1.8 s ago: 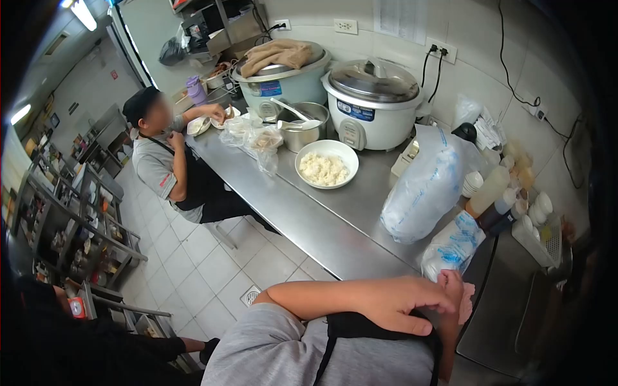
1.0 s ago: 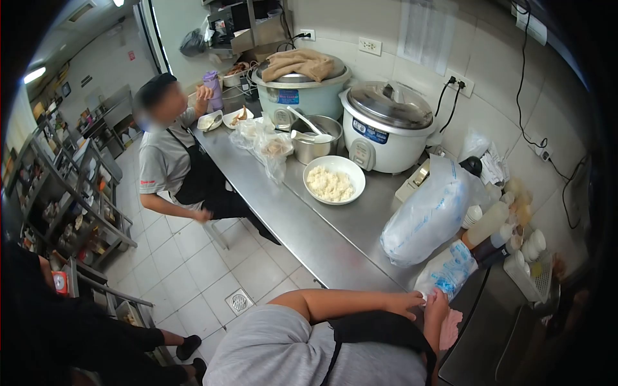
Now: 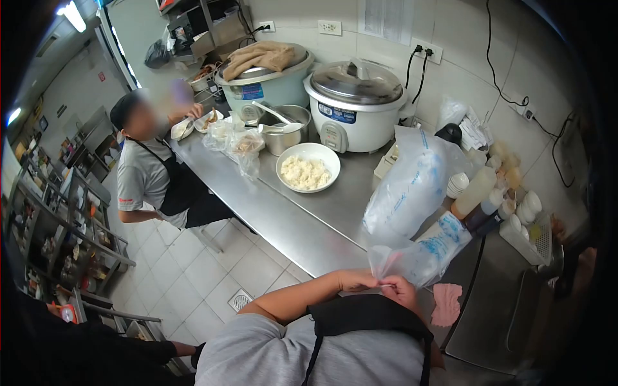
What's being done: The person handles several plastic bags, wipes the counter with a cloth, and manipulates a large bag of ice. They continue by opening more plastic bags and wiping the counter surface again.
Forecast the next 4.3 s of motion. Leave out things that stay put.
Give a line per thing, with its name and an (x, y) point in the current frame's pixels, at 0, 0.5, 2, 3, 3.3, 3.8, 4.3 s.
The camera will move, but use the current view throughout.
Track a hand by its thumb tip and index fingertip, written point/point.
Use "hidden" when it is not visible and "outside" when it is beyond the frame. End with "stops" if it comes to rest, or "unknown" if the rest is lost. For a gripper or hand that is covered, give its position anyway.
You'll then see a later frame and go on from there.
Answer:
clear plastic bag: (398, 263) (377, 232) (281, 193) (271, 208) (286, 202) (281, 198) (269, 189)
left hand: (381, 276)/(399, 272) (360, 229)/(372, 231) (261, 178)/(272, 164) (270, 198)/(296, 196) (226, 178)/(266, 165) (289, 207)/(286, 193) (290, 212)/(282, 187)
right hand: (384, 288)/(382, 286) (386, 293)/(390, 281) (332, 211)/(326, 209) (333, 214)/(331, 220) (365, 227)/(362, 232) (309, 229)/(315, 228) (314, 227)/(317, 227)

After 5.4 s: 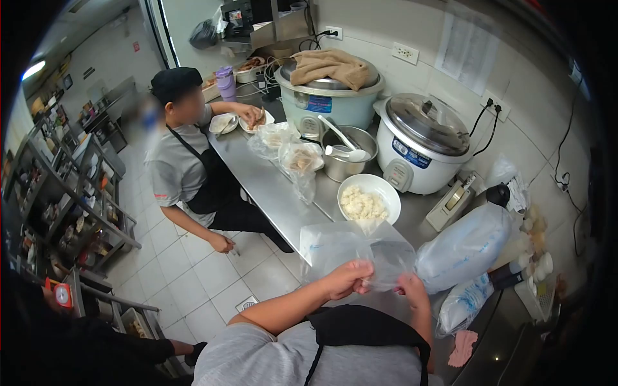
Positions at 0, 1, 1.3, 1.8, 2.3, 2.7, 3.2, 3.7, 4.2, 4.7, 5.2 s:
large bag of ice: (464, 246) (464, 246) (464, 246) (454, 254) (425, 264) (391, 282) (404, 302) (427, 286) (445, 270) (460, 269) (462, 267)
clear plastic bag: (357, 253) (414, 295) (492, 205) (463, 235) (450, 256) (418, 282) (436, 302) (448, 287) (463, 265) (473, 259) (470, 257)
left hand: (371, 266)/(368, 275) (411, 288)/(401, 288) (481, 196)/(493, 201) (434, 242)/(439, 249) (414, 234)/(423, 238) (405, 245)/(412, 250) (400, 250)/(407, 256) (404, 263)/(412, 270) (413, 275)/(418, 276) (419, 261)/(419, 265) (425, 308)/(421, 312)
right hand: (400, 277)/(400, 279) (486, 287)/(469, 286) (518, 224)/(510, 218) (469, 260)/(462, 256) (440, 272)/(436, 275) (413, 281)/(410, 277) (423, 327)/(413, 329) (435, 311)/(424, 310) (456, 360)/(461, 358) (452, 322)/(455, 318) (453, 325)/(452, 328)

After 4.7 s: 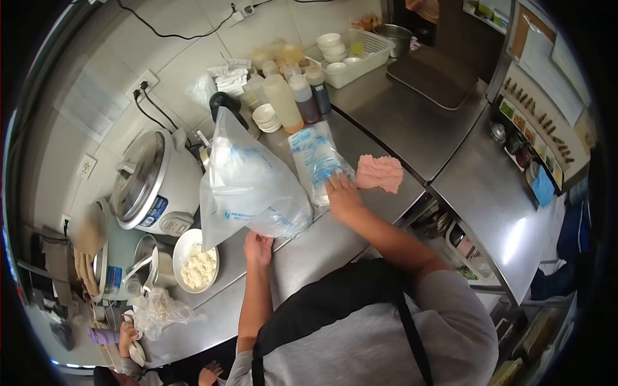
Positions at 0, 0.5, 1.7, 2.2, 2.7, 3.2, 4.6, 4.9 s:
blue-printed pack of plastic bags: (320, 162) (323, 162) (322, 164) (300, 169) (281, 181) (241, 238) stops
clear plastic bag: hidden hidden hidden hidden (321, 208) (270, 251) (234, 316) (230, 302)
left hand: (253, 228)/(258, 227) (299, 236)/(305, 239) (183, 190)/(187, 189) (273, 263)/(292, 246) (337, 211)/(336, 197) (274, 266)/(282, 259) (256, 289)/(256, 276) (252, 285)/(252, 274)
right hand: (332, 195)/(329, 190) (341, 189)/(346, 189) (343, 199)/(343, 191) (324, 191)/(327, 189) (320, 241)/(322, 241) (287, 289)/(282, 290) (260, 273)/(258, 279) (268, 257)/(269, 267)

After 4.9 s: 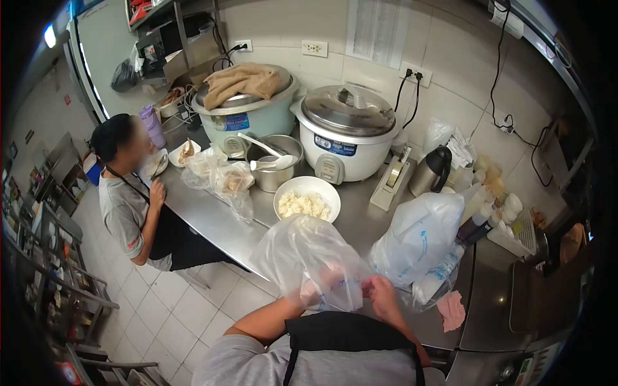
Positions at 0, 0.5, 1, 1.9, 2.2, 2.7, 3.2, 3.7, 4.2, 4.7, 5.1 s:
large bag of ice: (415, 237) (415, 237) (415, 237) (418, 236) (420, 237) (421, 237) (421, 235) (421, 235) (415, 226) (413, 219) (410, 224)
clear plastic bag: (309, 262) (347, 273) (426, 261) (419, 226) (422, 226) (422, 227) (423, 228) (423, 229) (415, 219) (413, 214) (410, 216)
left hand: (343, 276)/(350, 270) (332, 251)/(342, 241) (407, 236)/(409, 243) (380, 238)/(382, 242) (378, 246)/(380, 245) (391, 236)/(387, 242) (388, 256)/(384, 261) (388, 258)/(387, 259) (378, 245)/(386, 245) (380, 229)/(387, 234) (364, 221)/(364, 223)
right hand: (376, 277)/(365, 281) (432, 268)/(424, 279) (509, 264)/(499, 223) (435, 246)/(431, 242) (427, 258)/(426, 255) (428, 266)/(421, 267) (426, 263)/(418, 256) (415, 264)/(413, 261) (410, 259)/(403, 258) (410, 251)/(406, 249) (412, 249)/(409, 247)

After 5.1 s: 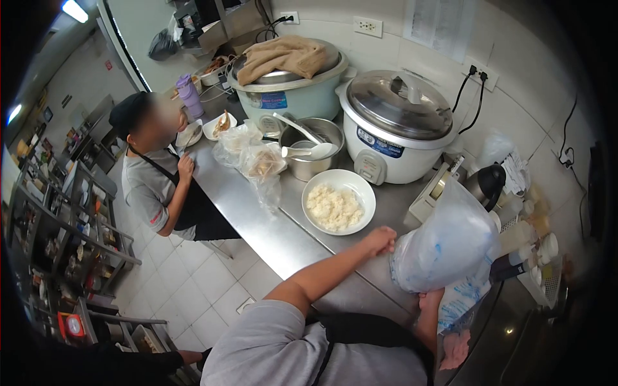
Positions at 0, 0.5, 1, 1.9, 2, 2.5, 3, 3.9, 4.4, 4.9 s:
left hand: (396, 234)/(395, 236) (337, 149)/(321, 141) (305, 120)/(296, 117) (430, 269)/(431, 230) (413, 266)/(410, 229) (416, 223)/(415, 204) (359, 282)/(365, 277) (334, 283)/(342, 280) (334, 276)/(342, 274) (337, 278)/(343, 275)
right hand: (439, 275)/(436, 272) (442, 274)/(437, 271) (440, 275)/(437, 272) (464, 269)/(465, 251) (469, 270)/(465, 252) (441, 308)/(459, 297) (426, 329)/(432, 320) (442, 317)/(447, 316) (444, 319)/(448, 319) (456, 313)/(460, 318)

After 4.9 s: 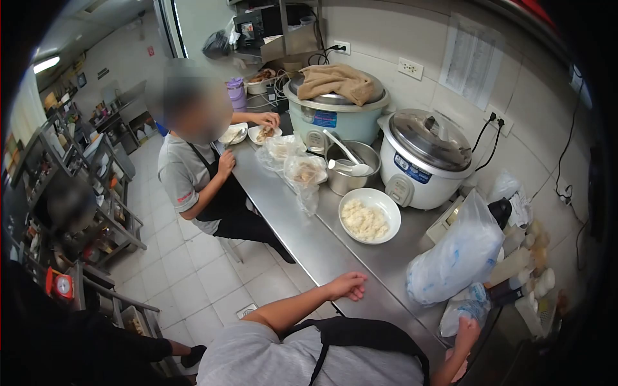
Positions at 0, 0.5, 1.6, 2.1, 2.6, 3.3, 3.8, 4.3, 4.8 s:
pink cloth: (458, 368) (458, 368) (442, 356) (361, 295) hidden hidden hidden hidden hidden
clear plastic bag: hidden (430, 323) (371, 263) (359, 252) (354, 278) (361, 291) (370, 287) (363, 291) (364, 293)
left hand: (363, 280)/(367, 279) (404, 327)/(420, 316) (342, 278)/(348, 282) (334, 265)/(342, 267) (333, 296)/(338, 294) (348, 286)/(357, 274) (350, 283)/(360, 278) (350, 271)/(357, 271) (375, 268)/(389, 267)
right hand: (462, 320)/(465, 325) (400, 329)/(405, 322) (435, 365)/(447, 358) (369, 308)/(380, 291) (366, 265)/(377, 237) (361, 279)/(371, 258) (393, 271)/(401, 255) (402, 277)/(402, 278) (389, 281)/(389, 281)

